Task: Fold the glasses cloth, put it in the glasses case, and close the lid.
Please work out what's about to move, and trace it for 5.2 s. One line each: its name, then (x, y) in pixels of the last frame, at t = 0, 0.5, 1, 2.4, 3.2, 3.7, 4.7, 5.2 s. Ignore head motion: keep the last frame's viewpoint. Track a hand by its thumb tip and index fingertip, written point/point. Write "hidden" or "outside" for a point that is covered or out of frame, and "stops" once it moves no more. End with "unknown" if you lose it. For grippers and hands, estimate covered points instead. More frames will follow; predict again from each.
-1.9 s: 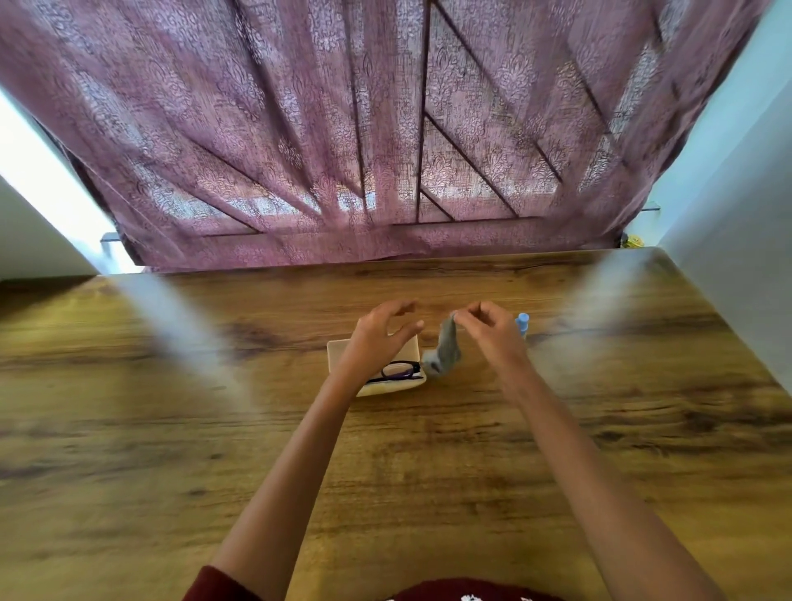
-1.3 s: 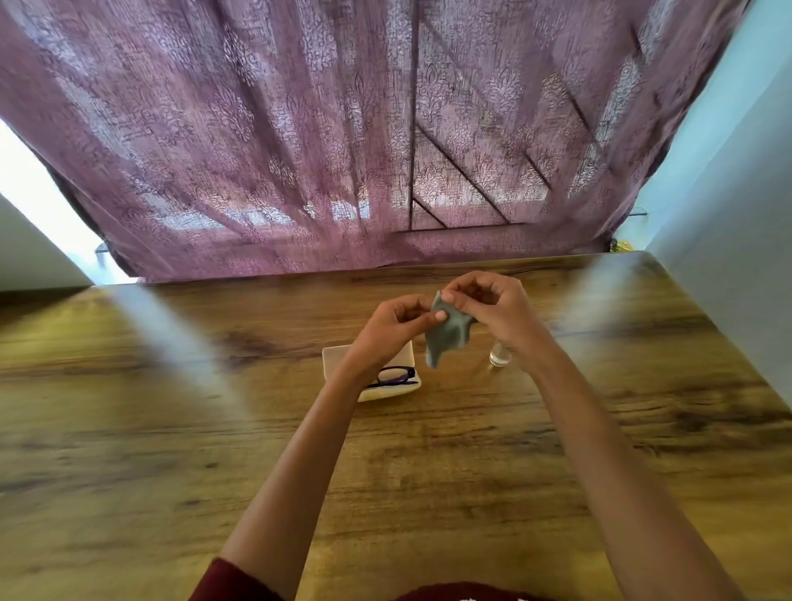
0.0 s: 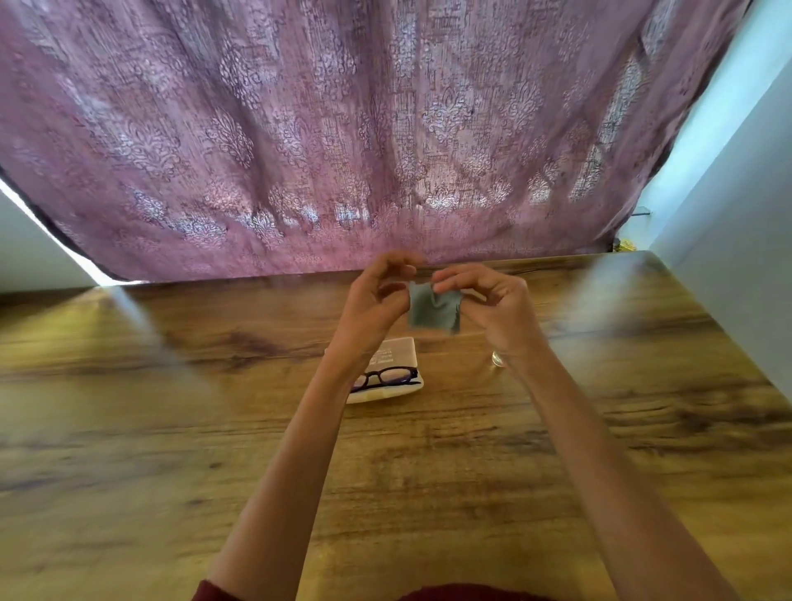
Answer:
grey-green glasses cloth: (434, 307) (441, 297) (436, 312) (424, 311) (416, 323) (377, 364) (377, 387) (382, 386)
left hand: (417, 294)/(424, 264) (414, 286)/(420, 272) (402, 290)/(418, 297) (402, 302)/(412, 299) (402, 317)/(405, 309) (365, 361)/(360, 360) (366, 408)/(315, 370) (356, 417)/(323, 367)
right hand: (451, 301)/(440, 284) (455, 281)/(447, 264) (452, 292)/(447, 277) (442, 320)/(439, 295) (426, 322)/(421, 312) (390, 358)/(394, 348) (390, 382)/(397, 373) (407, 332)/(416, 325)

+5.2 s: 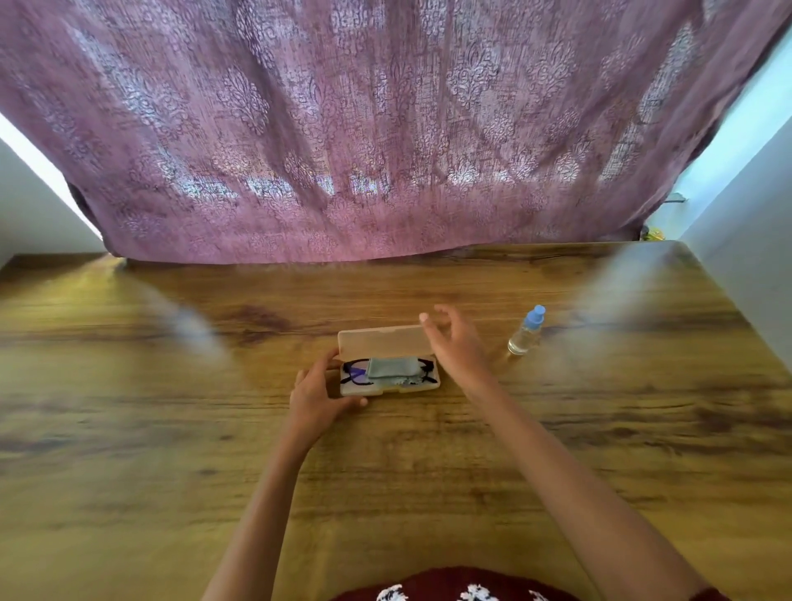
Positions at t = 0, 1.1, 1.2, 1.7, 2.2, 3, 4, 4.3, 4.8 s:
translucent plastic glasses case: (387, 361) (393, 372) (393, 372) (396, 362) (403, 362) (414, 340) (417, 317) stops
left hand: (367, 397)/(335, 345) (374, 398)/(346, 352) (377, 383)/(347, 350) (371, 365)/(365, 366) (375, 365)/(369, 365) (391, 364)/(367, 320) (393, 336)/(378, 300) stops
right hand: (423, 314)/(432, 308) (418, 381)/(417, 358) (417, 387)/(424, 345) (425, 372)/(437, 345) (428, 371)/(445, 346) (435, 365)/(451, 320) (437, 331)/(453, 302) (438, 334)/(457, 301) (497, 296)/(525, 269)

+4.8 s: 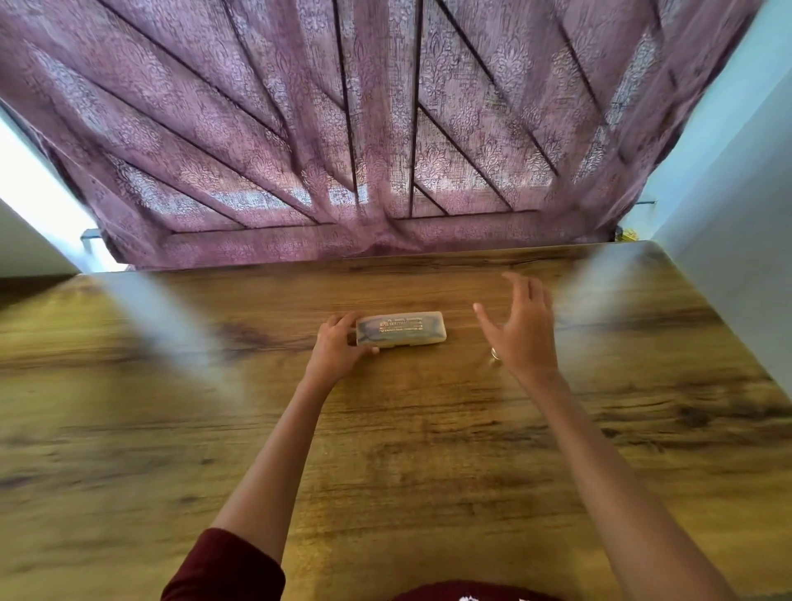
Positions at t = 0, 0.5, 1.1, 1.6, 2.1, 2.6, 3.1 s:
small clear spray bottle with blue cap: (496, 353) (511, 336) (490, 323) (471, 313) (471, 316) stops
left hand: (377, 350)/(362, 314) (377, 350)/(361, 314) (377, 350)/(361, 314) (376, 348)/(360, 314) (377, 351)/(361, 313) (373, 354)/(352, 312) (358, 344)/(337, 312)
right hand: (478, 304)/(504, 276) (493, 354)/(510, 331) (477, 338)/(486, 326) (461, 328)/(471, 314) (460, 329)/(472, 316) (462, 341)/(478, 318) (438, 368)/(445, 352)

